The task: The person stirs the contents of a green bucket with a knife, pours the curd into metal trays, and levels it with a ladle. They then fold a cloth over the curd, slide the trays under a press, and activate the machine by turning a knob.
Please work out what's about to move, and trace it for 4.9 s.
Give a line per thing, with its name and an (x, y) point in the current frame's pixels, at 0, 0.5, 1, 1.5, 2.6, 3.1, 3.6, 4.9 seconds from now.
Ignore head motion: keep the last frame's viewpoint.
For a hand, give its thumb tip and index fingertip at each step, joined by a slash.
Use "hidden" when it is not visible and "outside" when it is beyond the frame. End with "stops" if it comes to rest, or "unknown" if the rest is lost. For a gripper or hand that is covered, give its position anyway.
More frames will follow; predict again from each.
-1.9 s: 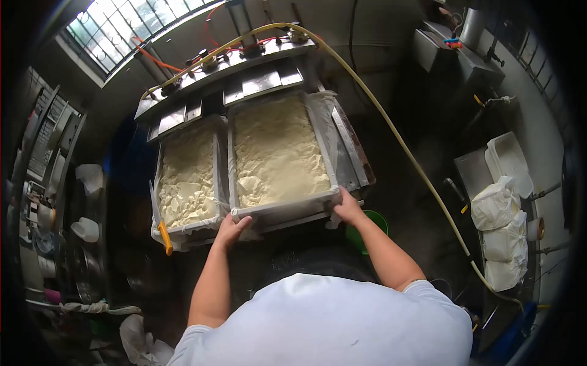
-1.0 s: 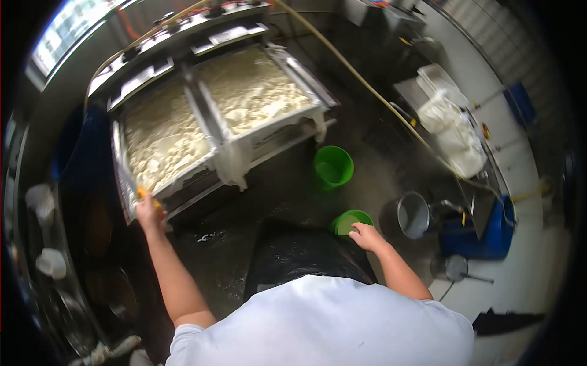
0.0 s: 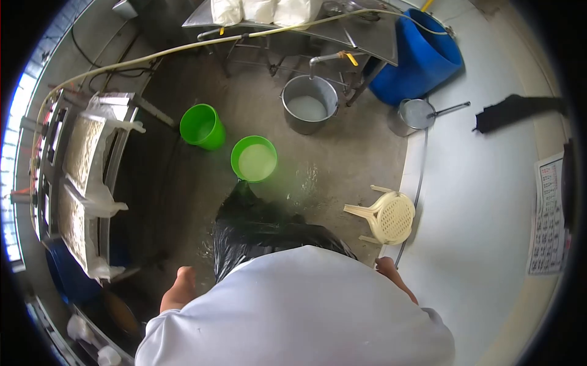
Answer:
long knife with yellow handle: (177, 170) (195, 181) (214, 169) (237, 156) (247, 159) (253, 158) (243, 153) (248, 136)
left hand: (195, 271)/(195, 275) (199, 188)/(196, 195) (216, 162)/(214, 172) (246, 172)/(243, 179) (256, 172)/(254, 177) (262, 169)/(260, 173) (249, 163)/(247, 168) (248, 143)/(248, 145)
right hand: (376, 261)/(378, 261) (359, 151)/(361, 148) (327, 71)/(327, 67) (304, 38)/(307, 31) (278, 150)/(268, 144) (282, 152)/(271, 147) stops

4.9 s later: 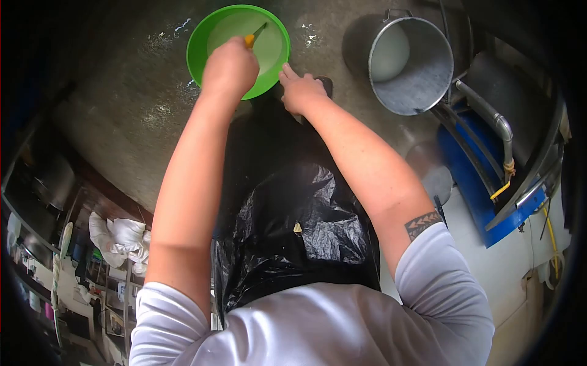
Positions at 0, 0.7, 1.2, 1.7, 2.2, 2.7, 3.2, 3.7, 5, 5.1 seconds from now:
long knife with yellow handle: (255, 35) (217, 53) (238, 36) (254, 60) (253, 72) (297, 102) (408, 97) (389, 91) hidden hidden
green plastic bucket: (238, 50) (238, 50) (238, 50) (238, 50) (238, 50) (238, 50) (238, 50) (238, 50) (81, 196) (56, 222)
left hand: (243, 46)/(241, 44) (212, 66)/(208, 63) (222, 48)/(222, 44) (243, 74)/(245, 68) (245, 84)/(246, 83) (275, 219)/(265, 190) (282, 189)/(270, 170) (251, 182)/(243, 173) (95, 245)/(104, 228) (68, 264)/(76, 256)
right hand: (295, 96)/(284, 70) (295, 95)/(284, 69) (295, 96)/(285, 70) (288, 94)/(286, 70) (295, 95)/(285, 70) (265, 165)/(256, 158) (388, 135)/(404, 123) (389, 114)/(390, 107) (63, 228)/(58, 206) (35, 258)/(28, 239)

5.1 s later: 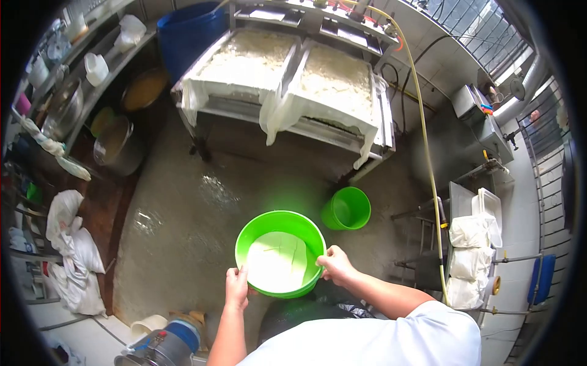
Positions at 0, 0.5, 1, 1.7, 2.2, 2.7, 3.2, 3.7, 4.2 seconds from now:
green plastic bucket: (281, 253) (230, 122) (181, 29) (213, 17) (214, 17) (208, 17) (210, 21) (207, 16) (206, 21)
left hand: (240, 261)/(246, 268) (172, 136)/(166, 139) (159, 20)/(151, 23) (209, 1)/(200, 3) (216, 2)/(207, 1) (223, 6)/(214, 2) (207, 9)/(198, 8) (227, 4)/(217, 2) (192, 10)/(186, 9)
right hand: (318, 258)/(325, 254) (281, 127)/(283, 131) (204, 44)/(200, 53) (213, 37)/(208, 42) (215, 45)/(210, 49) (215, 54)/(210, 55) (212, 52)/(209, 53) (218, 55)/(215, 56) (216, 44)/(216, 45)

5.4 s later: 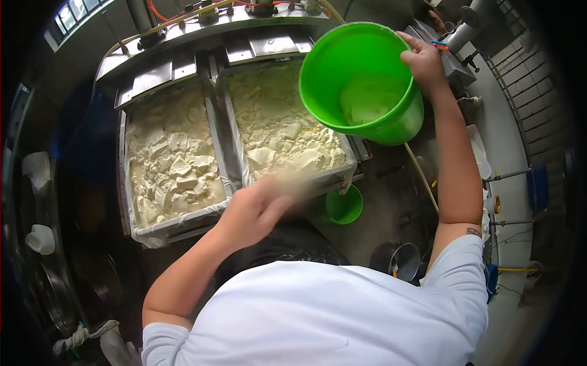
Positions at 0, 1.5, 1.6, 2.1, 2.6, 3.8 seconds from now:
green plastic bucket: (363, 84) (366, 91) (366, 93) (389, 90) (407, 210) (369, 239)
left hand: (287, 197)/(284, 191) (322, 137)/(334, 137) (324, 142)/(336, 144) (337, 172)/(356, 170) (290, 234)/(293, 226) (322, 253)/(320, 245)
right hand: (403, 51)/(396, 36) (309, 62)/(301, 51) (307, 67)/(299, 54) (290, 92)/(283, 75) (437, 239)/(444, 226) (341, 310)/(341, 313)

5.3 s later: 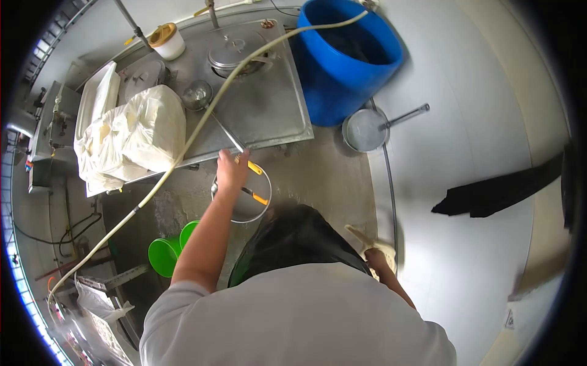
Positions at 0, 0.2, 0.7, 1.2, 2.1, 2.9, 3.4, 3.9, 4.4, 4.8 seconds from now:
long metal ladle: (220, 124) (220, 115) (214, 279) outside outside outside outside outside outside outside
left hand: (243, 151)/(226, 149) (255, 135)/(248, 141) (244, 285)/(238, 286) (324, 346)/(326, 342) outside outside outside outside outside outside
right hand: (365, 251)/(364, 251) (379, 215)/(378, 216) (357, 165)/(357, 167) (289, 208)/(293, 208) (188, 318)/(188, 311) (155, 350)/(155, 345) (161, 352)/(161, 346) (161, 339)/(161, 332) stops

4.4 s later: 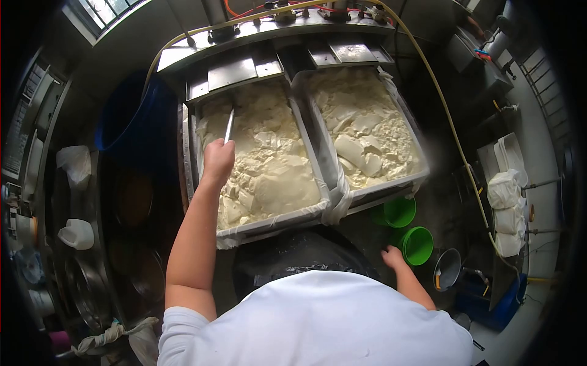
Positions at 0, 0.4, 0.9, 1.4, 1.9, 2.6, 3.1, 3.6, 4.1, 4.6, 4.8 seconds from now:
long metal ladle: (230, 121) (238, 114) (245, 122) (239, 182) (195, 216) (220, 212) (235, 203) (204, 153) (214, 131) (219, 129) (228, 142)
left hand: (232, 140)/(233, 146) (238, 131)/(239, 137) (235, 149)/(236, 154) (203, 215)/(206, 210) (158, 251)/(161, 242) (198, 258)/(207, 258) (219, 239)/(226, 243) (197, 183)/(204, 185) (212, 151)/(213, 160) (214, 151)/(216, 158) (217, 163)/(218, 169)

